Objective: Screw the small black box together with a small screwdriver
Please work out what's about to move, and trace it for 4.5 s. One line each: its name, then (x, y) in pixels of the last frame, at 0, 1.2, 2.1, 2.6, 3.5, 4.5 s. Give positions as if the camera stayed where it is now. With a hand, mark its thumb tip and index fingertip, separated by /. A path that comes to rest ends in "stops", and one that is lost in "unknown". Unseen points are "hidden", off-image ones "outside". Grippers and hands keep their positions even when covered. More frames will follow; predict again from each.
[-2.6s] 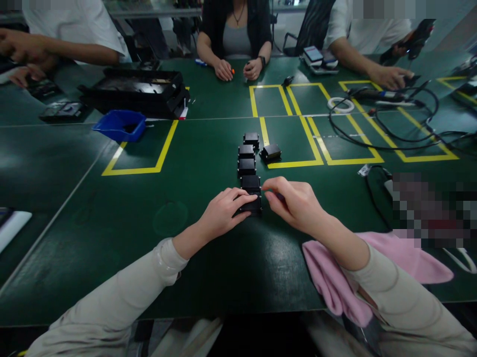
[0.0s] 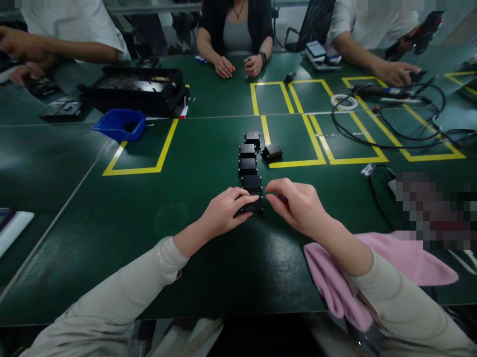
small thin screwdriver: (266, 193) (249, 188) (259, 190) (268, 193) (268, 193) (265, 191)
right hand: (269, 193)/(265, 192) (248, 187)/(251, 188) (255, 189)/(260, 190) (269, 189)/(268, 191) stops

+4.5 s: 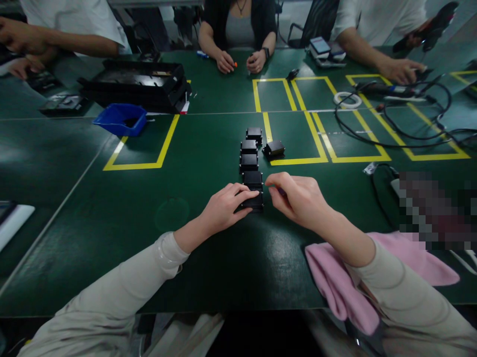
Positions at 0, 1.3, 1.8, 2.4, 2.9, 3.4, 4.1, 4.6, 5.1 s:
right hand: (272, 186)/(267, 188) (271, 187)/(264, 189) (268, 189)/(265, 190) (271, 189)/(264, 190) (270, 189)/(267, 190) (270, 190)/(266, 192) (266, 194)/(268, 196) (269, 191)/(267, 194) (270, 190)/(265, 190)

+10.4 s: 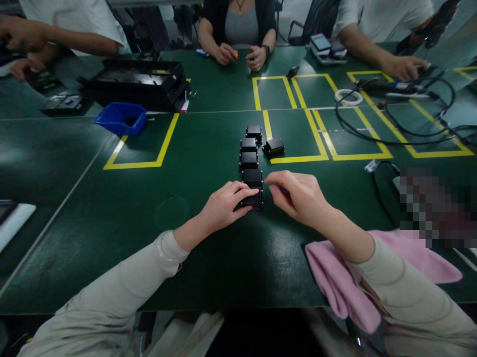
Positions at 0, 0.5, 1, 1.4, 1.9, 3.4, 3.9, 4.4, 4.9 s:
small black box: (252, 198) (253, 198) (252, 198) (253, 198) (252, 198) (246, 199) (241, 198) stops
small thin screwdriver: (267, 186) (267, 188) (266, 186) (267, 187) (267, 188) (268, 191) (265, 196) stops
left hand: (250, 206)/(257, 192) (250, 206)/(257, 192) (250, 206)/(257, 192) (250, 207)/(257, 192) (249, 206)/(257, 191) (246, 206)/(254, 193) (239, 205)/(250, 192) (243, 206)/(251, 193) (249, 207)/(251, 192)
right hand: (272, 185)/(264, 185) (267, 190)/(267, 190) (272, 186)/(266, 187) (272, 187)/(265, 188) (267, 190)/(265, 191) (269, 185)/(269, 187) (266, 189)/(270, 192) (265, 189)/(270, 195) (261, 184)/(269, 191)

